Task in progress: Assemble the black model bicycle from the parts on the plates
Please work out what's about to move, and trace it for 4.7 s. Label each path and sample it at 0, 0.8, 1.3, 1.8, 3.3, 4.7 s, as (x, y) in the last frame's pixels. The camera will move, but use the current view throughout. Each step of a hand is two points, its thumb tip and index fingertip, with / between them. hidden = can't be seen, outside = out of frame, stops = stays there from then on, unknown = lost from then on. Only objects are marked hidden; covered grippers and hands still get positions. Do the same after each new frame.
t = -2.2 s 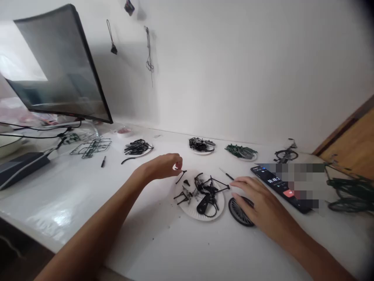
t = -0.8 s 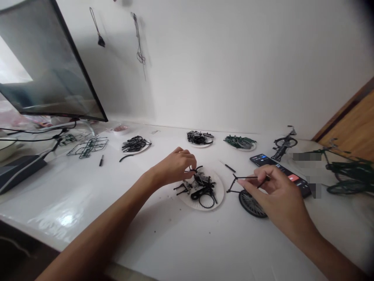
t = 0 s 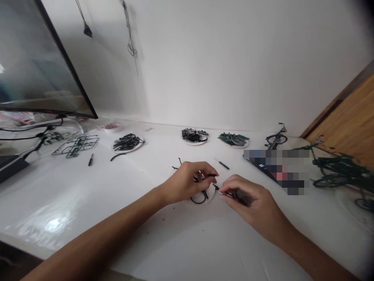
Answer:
black model bicycle frame: (231, 195) (240, 190) (239, 191) (240, 187) (240, 188) (235, 194)
left hand: (213, 180)/(219, 178) (221, 179)/(225, 179) (222, 183)/(223, 180) (220, 187)/(224, 186) (228, 179)/(228, 186) (226, 174)/(222, 184)
right hand: (222, 193)/(222, 195) (225, 187)/(224, 186) (224, 189)/(225, 188) (226, 188)/(225, 189) (226, 188)/(228, 190) (239, 172)/(224, 176)

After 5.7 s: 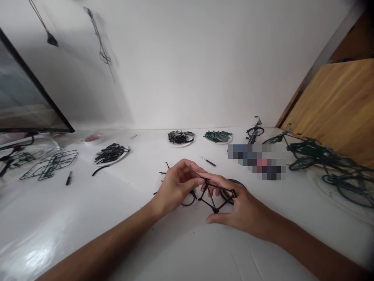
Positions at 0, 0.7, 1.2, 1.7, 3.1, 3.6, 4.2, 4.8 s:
black model bicycle frame: (215, 195) (216, 197) (227, 182) (212, 180) (214, 196) (211, 208) (214, 231) (214, 233)
small black bicycle saddle: (205, 178) (206, 178) (217, 164) (210, 164) hidden hidden (212, 206) (214, 211)
thin black V-shaped rear stay piece: hidden hidden hidden hidden (176, 168) (176, 168) (177, 167) (203, 181)
left hand: (205, 178)/(201, 172) (201, 180)/(202, 175) (207, 184)/(209, 182) (192, 177)/(192, 177) (166, 170)/(171, 170) (166, 172)/(169, 175) (176, 164)/(178, 164) (200, 182)/(200, 179)
right hand: (206, 220)/(201, 173) (208, 216)/(202, 176) (210, 200)/(216, 161) (213, 191)/(209, 164) (209, 188)/(211, 190) (205, 203)/(202, 196) (202, 215)/(211, 216) (212, 186)/(211, 186)

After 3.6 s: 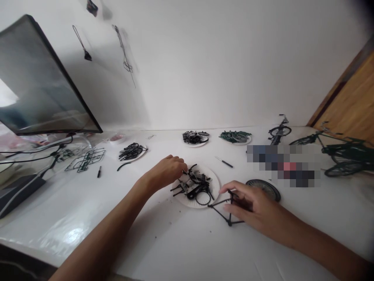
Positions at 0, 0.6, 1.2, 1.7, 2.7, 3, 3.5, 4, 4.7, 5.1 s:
black model bicycle frame: (229, 210) (233, 234) stops
thin black V-shaped rear stay piece: (192, 168) (193, 166) (221, 182) (215, 168) (226, 187) (224, 176) (224, 177) (223, 191) (221, 177) (215, 186)
left hand: (183, 171)/(185, 174) (193, 163)/(195, 163) (218, 182)/(217, 179) (208, 170)/(205, 169) (220, 184)/(218, 184) (213, 184)/(215, 185) (209, 182)/(211, 182) (211, 181)/(211, 181) (212, 183)/(212, 183) (207, 179)/(213, 174)
right hand: (224, 204)/(220, 197) (220, 216)/(230, 219) (230, 188)/(229, 188) (229, 189)/(227, 190) (226, 195)/(228, 196) (228, 186)/(229, 190) (230, 177)/(233, 182) (227, 185)/(232, 190) (226, 173)/(230, 179) (221, 189)/(224, 190)

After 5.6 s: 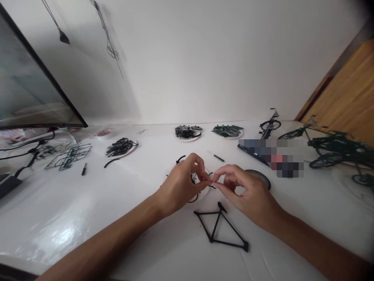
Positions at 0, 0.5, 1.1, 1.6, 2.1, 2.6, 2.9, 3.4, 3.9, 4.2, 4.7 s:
thin black V-shaped rear stay piece: (211, 180) (211, 182) (210, 185) (210, 181) (211, 185) (211, 189) (209, 183) (207, 173) stops
left hand: (210, 181)/(201, 172) (203, 179)/(209, 180) (208, 179)/(207, 177) (211, 182)/(204, 175) (210, 185)/(213, 181) (210, 187)/(207, 187) (212, 187)/(210, 189) (209, 176)/(213, 172) (212, 177)/(212, 172) (212, 175)/(210, 177) (212, 175)/(210, 178)
right hand: (216, 183)/(216, 179) (211, 184)/(213, 182) (218, 184)/(217, 182) (219, 185)/(218, 179) (219, 182)/(229, 180) (219, 185)/(226, 182) (218, 184)/(226, 180) (219, 177)/(237, 179) (217, 176)/(237, 179) (218, 177)/(237, 181) (219, 179)/(236, 182)

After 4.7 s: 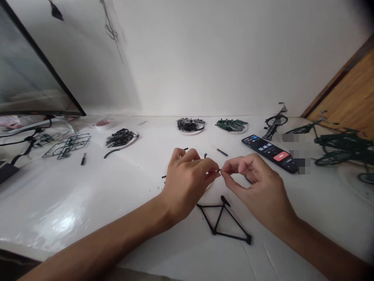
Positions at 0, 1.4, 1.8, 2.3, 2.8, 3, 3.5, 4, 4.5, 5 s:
left hand: (218, 169)/(215, 171) (218, 169)/(215, 169) (218, 171)/(214, 171) (216, 170)/(214, 174) (217, 171)/(216, 174) (219, 171)/(217, 174) (218, 172)/(217, 175) (218, 173)/(217, 177) (213, 172)/(217, 175) (209, 173)/(216, 177)
right hand: (225, 173)/(244, 177) (227, 176)/(250, 175) (227, 176)/(249, 175) (226, 177)/(249, 178) (224, 175)/(231, 168) (223, 173)/(231, 169) (224, 172)/(234, 170) (224, 173)/(238, 173) (223, 168)/(224, 170) (222, 173)/(226, 173)

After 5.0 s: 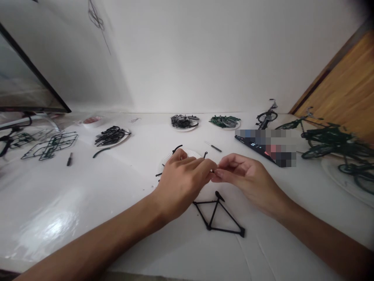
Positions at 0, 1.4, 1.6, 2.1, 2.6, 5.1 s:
thin black V-shaped rear stay piece: (211, 168) (209, 161) (210, 160) (211, 161) (211, 159) (188, 134)
left hand: (203, 169)/(210, 173) (203, 164)/(202, 159) (203, 162)/(202, 162) (203, 163)/(202, 164) (206, 160)/(204, 161) (180, 138)/(178, 144)
right hand: (217, 169)/(220, 168) (221, 161)/(221, 165) (219, 166)/(220, 165) (221, 164)/(222, 166) (220, 164)/(222, 167) (334, 109)/(287, 100)

